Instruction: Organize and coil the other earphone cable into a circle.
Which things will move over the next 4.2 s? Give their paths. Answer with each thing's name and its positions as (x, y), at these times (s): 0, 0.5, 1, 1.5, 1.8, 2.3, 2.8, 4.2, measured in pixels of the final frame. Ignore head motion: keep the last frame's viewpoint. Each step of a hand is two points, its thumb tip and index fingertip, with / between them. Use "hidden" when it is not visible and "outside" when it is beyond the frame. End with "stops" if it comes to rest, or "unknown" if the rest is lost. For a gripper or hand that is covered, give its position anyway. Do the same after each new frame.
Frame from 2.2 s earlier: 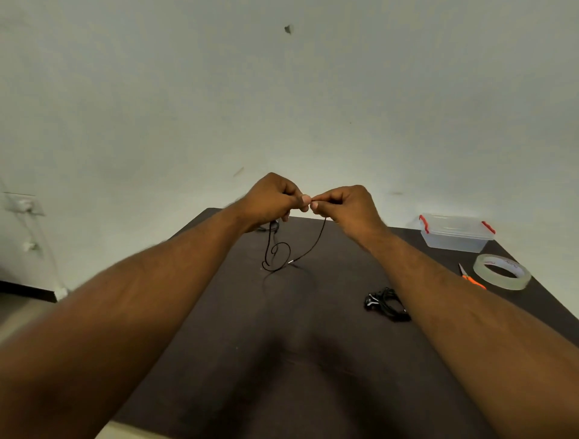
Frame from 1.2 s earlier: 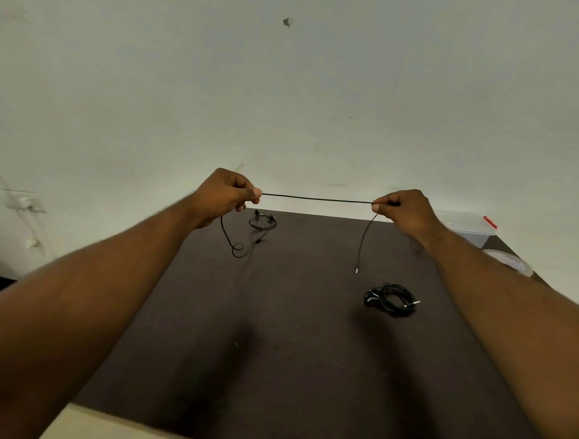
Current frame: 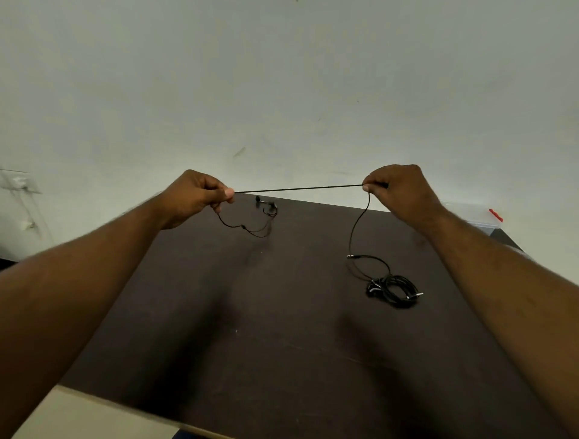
black earphone cable: (299, 188) (280, 195) (300, 202) (311, 185) (320, 187) (327, 212) (315, 199) (332, 183)
left hand: (233, 192)/(232, 202) (254, 190)/(252, 199) (299, 200)/(294, 208) (270, 181)/(269, 188) (271, 186)/(265, 195) (309, 184)/(301, 193) (309, 183)/(301, 193) (265, 178)/(262, 184)
right hand: (367, 185)/(365, 188) (374, 198)/(374, 184) (299, 208)/(298, 206) (353, 192)/(353, 193) (371, 192)/(372, 195) (341, 193)/(354, 148) (343, 199)/(331, 182) (350, 177)/(340, 177)

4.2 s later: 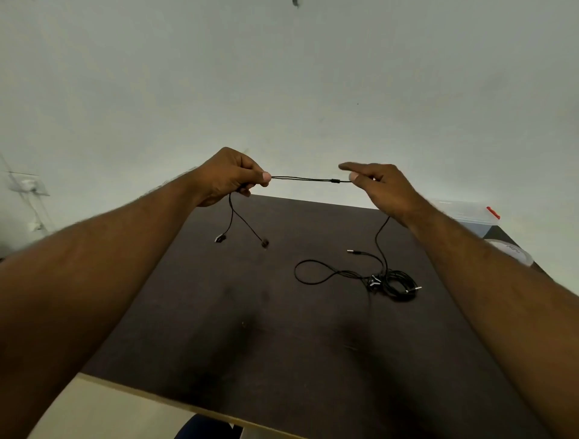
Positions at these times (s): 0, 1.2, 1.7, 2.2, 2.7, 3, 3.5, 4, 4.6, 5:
black earphone cable: (333, 181) (303, 187) (325, 190) (303, 188) (295, 186) (296, 197) (315, 236) (314, 244) (295, 227) (310, 254)
left hand: (269, 177)/(266, 183) (288, 186)/(286, 195) (249, 191)/(245, 196) (226, 175)/(226, 182) (221, 177)/(224, 180) (243, 203)/(238, 214) (305, 233)/(307, 226) (297, 243)/(298, 241) (222, 218)/(224, 218) (286, 247)/(285, 223)
right hand: (350, 176)/(340, 175) (317, 190)/(315, 197) (349, 191)/(347, 196) (364, 195)/(363, 198) (366, 189)/(364, 190) (335, 195)/(332, 197) (305, 235)/(301, 241) (326, 247)/(331, 244) (367, 235)/(369, 234) (324, 252)/(326, 253)

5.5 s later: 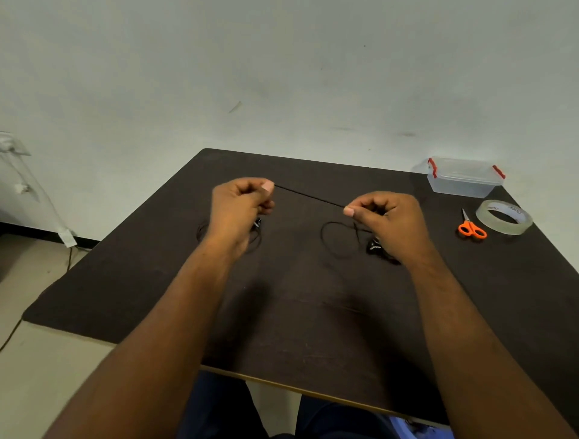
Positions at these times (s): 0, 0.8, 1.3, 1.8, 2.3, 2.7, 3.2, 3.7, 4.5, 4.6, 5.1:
black earphone cable: (309, 196) (316, 226) (302, 224) (316, 222) (304, 210) (305, 227) (329, 222) (325, 213) (295, 216) (291, 218) (323, 187)
left hand: (268, 190)/(272, 187) (305, 204)/(305, 186) (287, 218)/(277, 211) (313, 217)/(312, 223) (232, 187)/(229, 195) (258, 206)/(258, 183) (325, 221)/(324, 224) (261, 190)/(265, 197) (270, 173)/(277, 178) (272, 167)/(278, 173) (293, 206)/(303, 209)
right hand: (346, 209)/(349, 207) (332, 216)/(335, 217) (324, 219)/(325, 222) (315, 224)/(314, 223) (380, 228)/(380, 225) (349, 227)/(351, 228) (324, 223)/(327, 224) (385, 235)/(384, 238) (306, 260)/(288, 266) (297, 267)/(277, 278) (357, 137)/(344, 122)

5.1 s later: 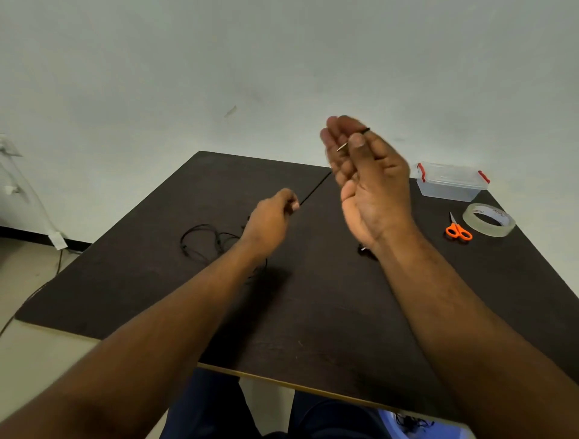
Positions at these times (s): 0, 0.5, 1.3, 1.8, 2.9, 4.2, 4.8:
black earphone cable: (316, 188) (312, 203) (333, 161) (318, 205) (346, 167) (327, 186) (301, 229)
left hand: (287, 207)/(296, 210) (298, 193)/(293, 197) (317, 204)/(325, 212) (308, 197)/(302, 206) (314, 211)/(320, 222) (303, 222)/(302, 229) (308, 202)/(308, 208)
right hand: (347, 141)/(335, 127) (327, 204)/(328, 213) (340, 148)/(320, 138) (320, 211)/(330, 226) (352, 152)/(336, 143) (325, 198)/(314, 199) (302, 236)/(293, 243)

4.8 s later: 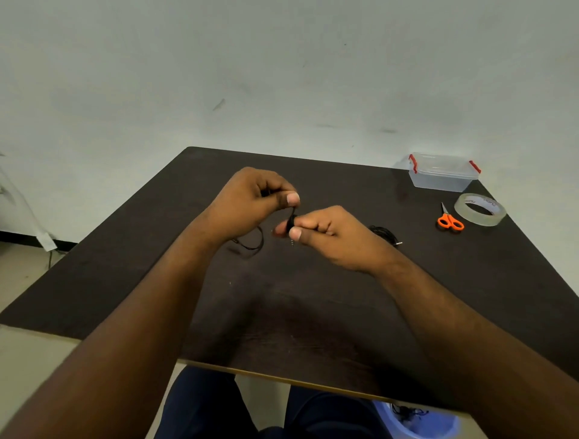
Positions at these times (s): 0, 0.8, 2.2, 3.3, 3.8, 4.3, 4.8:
black earphone cable: (290, 223) (311, 202) (310, 187) (301, 225) (311, 211) (298, 221) (300, 230)
left hand: (297, 195)/(297, 201) (292, 219)/(292, 226) (294, 206)/(296, 221) (304, 217)/(312, 216) (285, 212)/(297, 202) (294, 216)/(283, 212) (290, 217)/(306, 217)
right hand: (292, 229)/(283, 237) (309, 211)/(321, 227) (305, 204)/(310, 210) (304, 210)/(289, 215) (313, 195)/(304, 202) (298, 208)/(295, 218) (300, 217)/(299, 228)

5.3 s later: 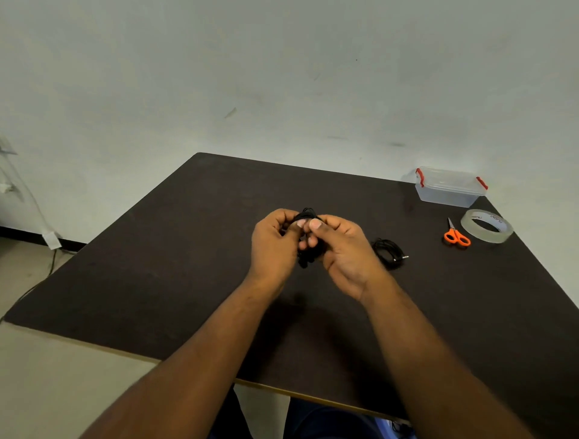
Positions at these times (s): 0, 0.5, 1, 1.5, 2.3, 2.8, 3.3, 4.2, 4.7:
black earphone cable: (308, 237) (303, 238) (307, 243) (309, 237) (299, 222) (301, 208) (317, 207) (309, 258) (308, 260)
left hand: (299, 222)/(306, 222) (293, 230)/(301, 227) (301, 232)/(309, 230) (312, 240)/(308, 237) (304, 218)/(290, 212) (296, 201)/(298, 174) (309, 208)/(313, 176) (299, 247)/(301, 250) (297, 245)/(298, 248)
right hand: (311, 223)/(299, 227) (312, 232)/(305, 229) (314, 231)/(310, 226) (320, 224)/(317, 223) (314, 220)/(308, 217) (317, 207)/(313, 199) (336, 193)/(333, 188) (321, 254)/(330, 258) (322, 250)/(324, 256)

